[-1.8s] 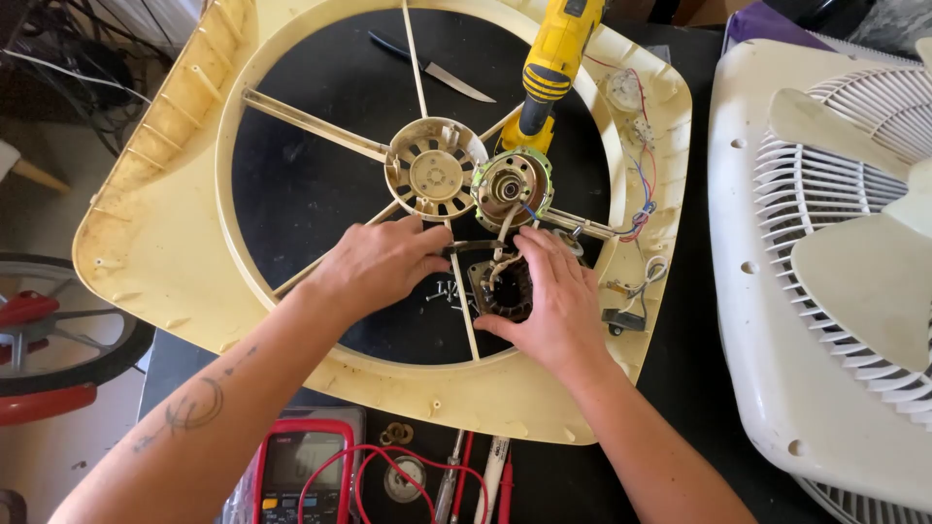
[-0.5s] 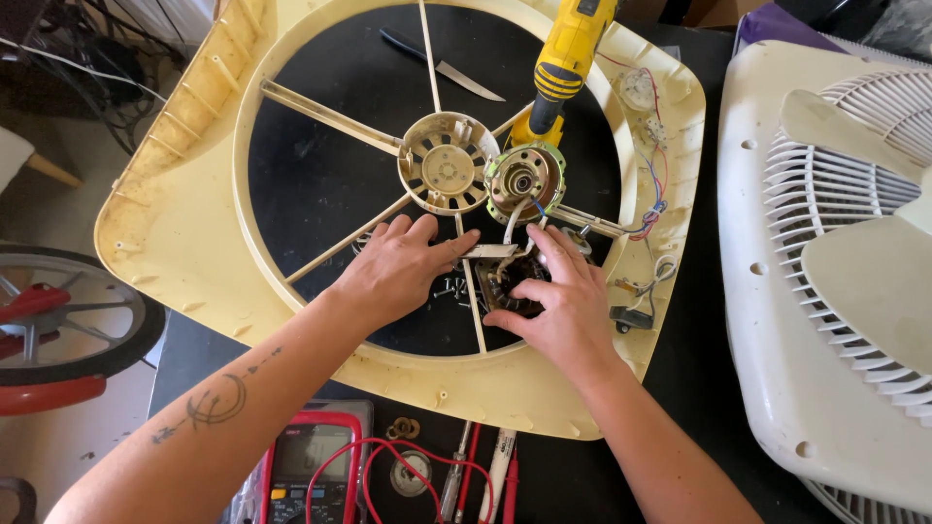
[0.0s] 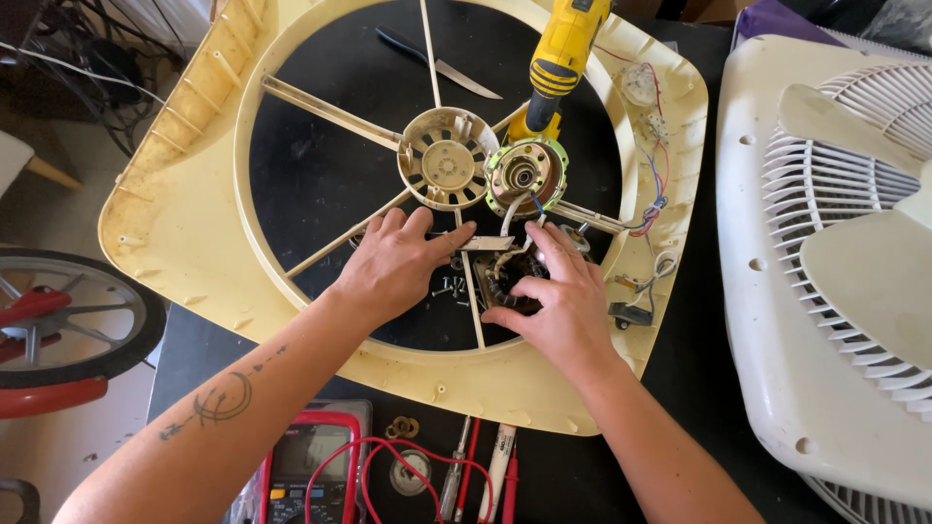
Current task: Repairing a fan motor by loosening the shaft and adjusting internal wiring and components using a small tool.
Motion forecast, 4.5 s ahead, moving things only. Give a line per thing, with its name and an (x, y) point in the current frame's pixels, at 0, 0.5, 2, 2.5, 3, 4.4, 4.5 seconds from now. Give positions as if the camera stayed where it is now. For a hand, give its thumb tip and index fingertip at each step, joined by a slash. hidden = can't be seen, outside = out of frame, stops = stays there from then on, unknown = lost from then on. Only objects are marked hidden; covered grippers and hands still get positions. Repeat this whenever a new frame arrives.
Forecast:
left hand: (449, 256)/(474, 224) (446, 256)/(468, 231) (449, 273)/(462, 243) (453, 264)/(462, 242) (454, 259)/(468, 234) (457, 252)/(471, 223) (457, 252)/(470, 223)
right hand: (480, 316)/(516, 298) (476, 323)/(522, 279) (476, 286)/(509, 242) (474, 295)/(511, 244) stops

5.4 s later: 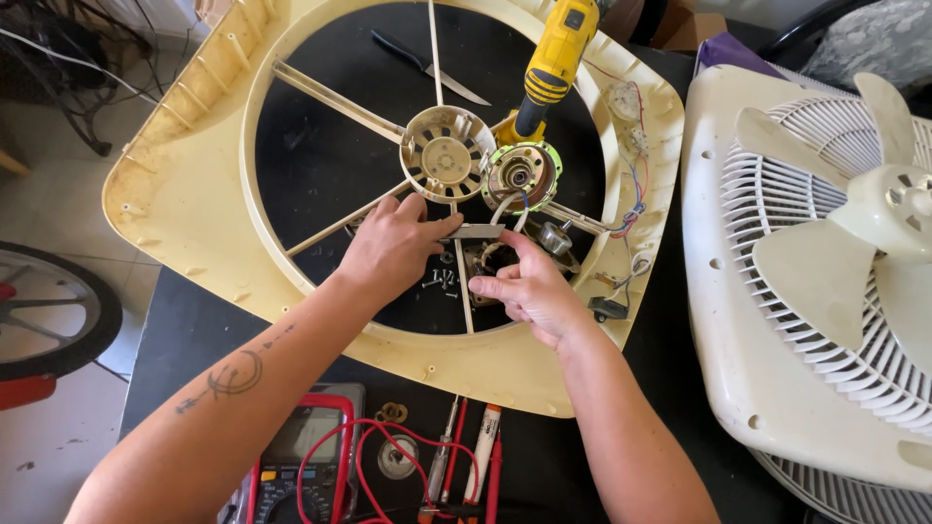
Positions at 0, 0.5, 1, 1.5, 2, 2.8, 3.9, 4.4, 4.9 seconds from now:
metal utility knife: (457, 231) (459, 228) (461, 226) (460, 225) (461, 223) (456, 221) (455, 215) (412, 223) (423, 236)
left hand: (445, 245)/(460, 218) (445, 241)/(463, 214) (448, 240)/(464, 212) (449, 238)/(464, 210) (448, 238)/(464, 209) (447, 227)/(461, 212) (457, 222)/(453, 212) (421, 235)/(417, 212) (421, 257)/(423, 227)
right hand: (469, 285)/(495, 235) (468, 288)/(496, 233) (467, 288)/(495, 233) (467, 288)/(495, 232) (466, 288)/(495, 231) (467, 284)/(493, 232) (480, 270)/(484, 234) (487, 224)/(503, 221) (518, 222)/(524, 225)

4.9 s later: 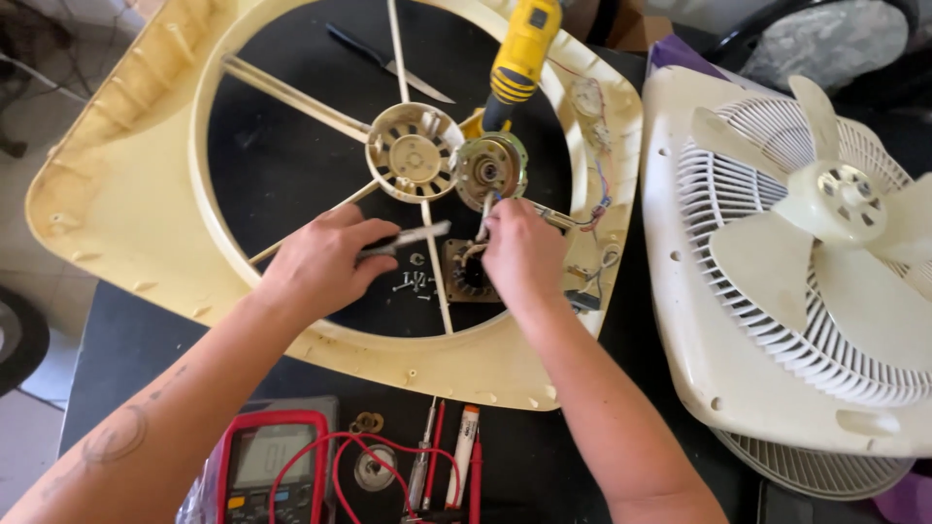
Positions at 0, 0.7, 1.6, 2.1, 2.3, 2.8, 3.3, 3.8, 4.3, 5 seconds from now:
metal utility knife: (393, 242) (419, 246) (436, 237) (437, 233) (436, 234) (438, 233) (438, 231) (437, 227) (437, 228) (438, 214)
left hand: (392, 263)/(393, 232) (414, 268)/(417, 239) (434, 254)/(444, 228) (440, 248)/(445, 223) (439, 246)/(444, 222) (439, 246)/(443, 222) (439, 244)/(446, 219) (439, 240)/(446, 214) (439, 243)/(441, 217) (448, 224)/(441, 205)
right hand: (489, 224)/(495, 227) (479, 210)/(479, 217) (483, 211)/(492, 223) (486, 209)/(489, 226) (487, 207)/(488, 225) (493, 206)/(488, 225) (467, 309)/(470, 260) (463, 303)/(470, 281) (462, 288)/(478, 244) (462, 288)/(486, 253)

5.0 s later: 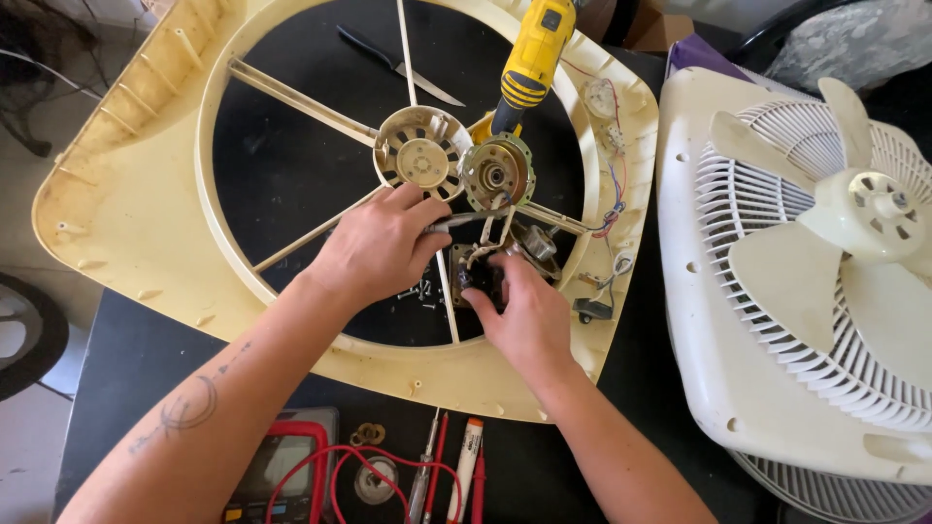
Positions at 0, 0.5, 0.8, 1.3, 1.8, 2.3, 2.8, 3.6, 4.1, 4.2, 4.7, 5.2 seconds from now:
metal utility knife: (441, 224) (420, 242) (424, 232) (441, 233) (455, 226) stops
left hand: (452, 235)/(444, 214) (415, 263)/(420, 231) (420, 240)/(415, 237) (441, 228)/(430, 230) (452, 222)/(444, 220) (456, 235)/(436, 233) (459, 234)/(437, 235) (455, 234)/(433, 235) (453, 226)/(432, 225) (452, 226)/(435, 225) (455, 232)/(432, 229) (455, 232)/(432, 231)
right hand: (466, 300)/(491, 264) (466, 260)/(483, 249) (486, 247)/(490, 235) (490, 213)/(477, 224) (493, 207)/(481, 221) stops

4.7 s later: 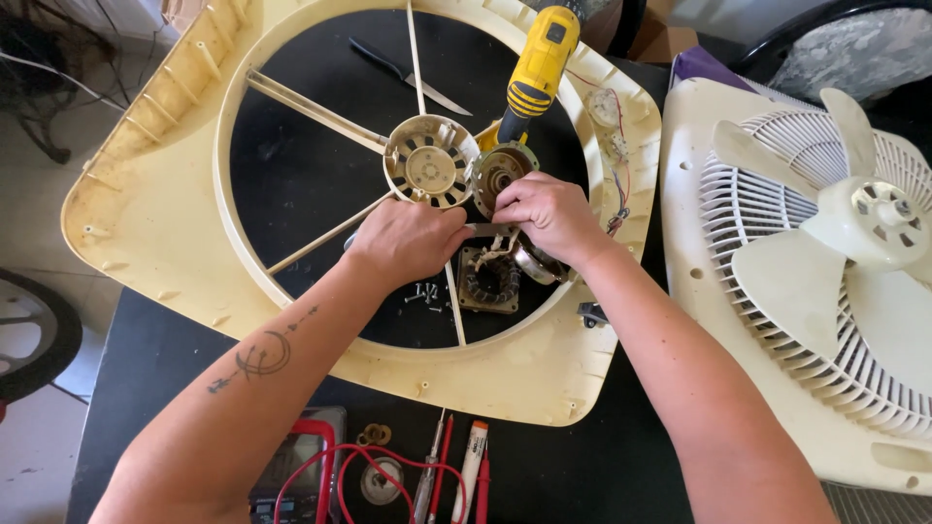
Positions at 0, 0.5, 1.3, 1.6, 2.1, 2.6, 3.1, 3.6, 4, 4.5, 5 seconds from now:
metal utility knife: (467, 230) (465, 232) (465, 234) (465, 234) (465, 236) (463, 236) (411, 243) (465, 235) (468, 235) (466, 236) (459, 239)
left hand: (464, 232)/(442, 230) (465, 233)/(442, 232) (465, 233)/(443, 235) (464, 232)/(443, 236) (464, 231)/(443, 236) (463, 238)/(446, 234) (447, 261)/(459, 238) (464, 236)/(452, 236) (462, 228)/(450, 233) (462, 231)/(446, 237) (462, 239)/(446, 240)

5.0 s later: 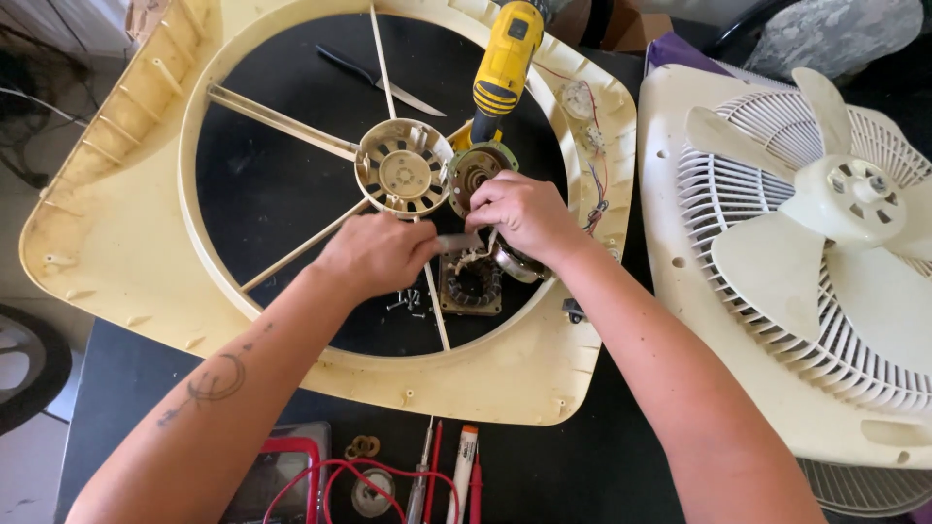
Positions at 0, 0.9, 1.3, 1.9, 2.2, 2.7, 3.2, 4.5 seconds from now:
metal utility knife: (437, 243) (422, 248) (423, 262) (410, 255) (398, 256) (401, 255) (403, 257) (433, 263)
left hand: (439, 243)/(424, 245) (422, 255)/(411, 249) (419, 272)/(414, 260) (406, 268)/(400, 269) (409, 265)/(390, 262) (410, 264)/(392, 261) (412, 265)/(394, 262) (431, 268)/(420, 270)
right hand: (478, 205)/(466, 226) (473, 254)/(482, 234) (473, 247)/(488, 239) (482, 256)/(485, 247) (483, 248)/(477, 239) (489, 244)/(479, 237) (491, 235)/(486, 240) (484, 247)/(484, 255)

